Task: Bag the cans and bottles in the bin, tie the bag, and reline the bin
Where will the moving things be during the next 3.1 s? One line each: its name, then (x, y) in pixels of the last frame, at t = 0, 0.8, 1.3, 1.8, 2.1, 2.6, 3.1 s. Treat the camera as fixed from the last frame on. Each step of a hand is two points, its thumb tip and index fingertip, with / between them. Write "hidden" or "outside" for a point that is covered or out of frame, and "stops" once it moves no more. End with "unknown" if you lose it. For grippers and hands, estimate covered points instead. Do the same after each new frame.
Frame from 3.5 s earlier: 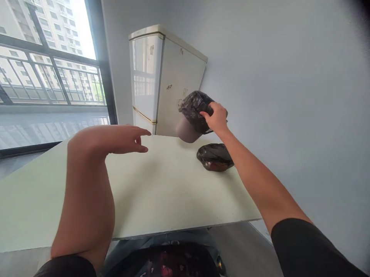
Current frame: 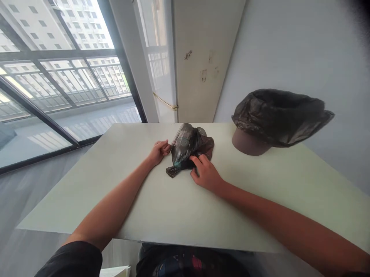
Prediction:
tied black bag of cans and bottles: (191, 147) (193, 144) (192, 143) (193, 144) (195, 144) (196, 144) (202, 143)
left hand: (170, 139)/(161, 149) (179, 144)/(168, 153) (178, 144)/(167, 153) (175, 146)/(162, 154) (169, 149)/(160, 154) (180, 150)/(175, 156) (185, 158)/(185, 161)
right hand: (195, 168)/(189, 160) (190, 194)/(198, 196) (193, 194)/(202, 195) (194, 196)/(200, 193) (196, 201)/(202, 195) (193, 184)/(198, 187) (195, 181)/(196, 182)

